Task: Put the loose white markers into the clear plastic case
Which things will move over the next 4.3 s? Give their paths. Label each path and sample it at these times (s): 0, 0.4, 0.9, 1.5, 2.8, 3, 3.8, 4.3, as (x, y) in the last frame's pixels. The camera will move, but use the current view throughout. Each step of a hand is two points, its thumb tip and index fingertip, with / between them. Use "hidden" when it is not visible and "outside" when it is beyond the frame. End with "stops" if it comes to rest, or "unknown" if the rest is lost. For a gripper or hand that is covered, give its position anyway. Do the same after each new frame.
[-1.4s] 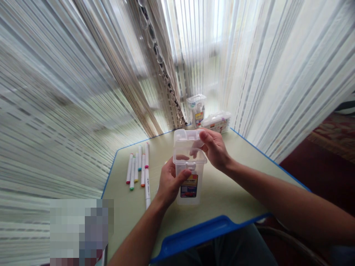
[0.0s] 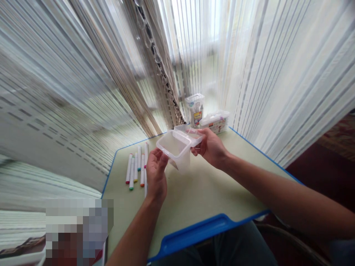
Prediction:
clear plastic case with hinged lid: (177, 149) (173, 144) (167, 150) (171, 157) (182, 163) stops
left hand: (165, 154)/(163, 148) (156, 152)/(156, 150) (158, 153)/(156, 148) (157, 155)/(161, 146) (171, 160)/(176, 152) (171, 160)/(176, 152) (152, 155)/(158, 150) (166, 176)/(160, 173)
right hand: (197, 131)/(186, 132) (193, 137)/(184, 130) (183, 148)/(181, 137) (186, 167)/(188, 164) (200, 181)/(202, 174) (200, 180)/(202, 174) (195, 155)/(191, 156) (191, 148)/(189, 149)

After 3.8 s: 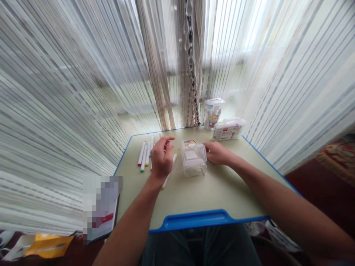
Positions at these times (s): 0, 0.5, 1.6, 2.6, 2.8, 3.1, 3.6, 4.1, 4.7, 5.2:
white marker with yellow ends: (169, 171) (169, 171) (180, 140) (189, 145) stops
left hand: (169, 143)/(174, 140) (175, 166)/(170, 162) (177, 136)/(170, 133) (176, 142)/(177, 145) (172, 142)/(176, 145) (176, 145)/(177, 145) (175, 145)/(178, 147) (173, 143)/(178, 146) (177, 144)/(177, 143) (181, 147)/(178, 148)
right hand: (205, 153)/(201, 154) (203, 147)/(200, 147) (213, 145)/(206, 135) (201, 142)/(200, 141) (204, 140)/(200, 140) (204, 139)/(200, 140) (202, 141)/(201, 141) (204, 139)/(200, 141) (201, 141)/(200, 140) (202, 141)/(201, 143)

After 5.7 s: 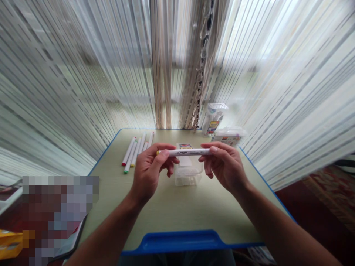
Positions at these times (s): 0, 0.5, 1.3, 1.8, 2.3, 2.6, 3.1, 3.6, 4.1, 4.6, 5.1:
left hand: (169, 151)/(175, 150) (173, 152)/(175, 150) (164, 147)/(174, 146) (177, 155)/(174, 157) (169, 149)/(173, 151) (170, 150)/(173, 150) (162, 147)/(171, 144) (179, 155)/(175, 152) (165, 147)/(172, 146) (170, 149)/(174, 149) (178, 155)/(175, 152)
right hand: (210, 148)/(202, 147) (206, 152)/(202, 148) (216, 147)/(203, 144) (203, 154)/(200, 153) (208, 148)/(200, 149) (209, 147)/(200, 147) (214, 145)/(200, 145) (204, 153)/(200, 149) (215, 145)/(201, 145) (214, 145)/(202, 146) (204, 152)/(201, 148)

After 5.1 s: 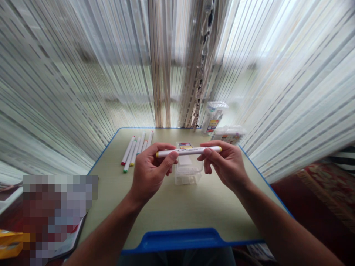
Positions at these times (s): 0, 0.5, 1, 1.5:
left hand: (178, 153)/(175, 151) (172, 147)/(173, 146) (161, 145)/(173, 146) (176, 151)/(175, 149)
right hand: (204, 151)/(201, 147) (212, 145)/(201, 144) (217, 142)/(202, 143) (209, 146)/(201, 147)

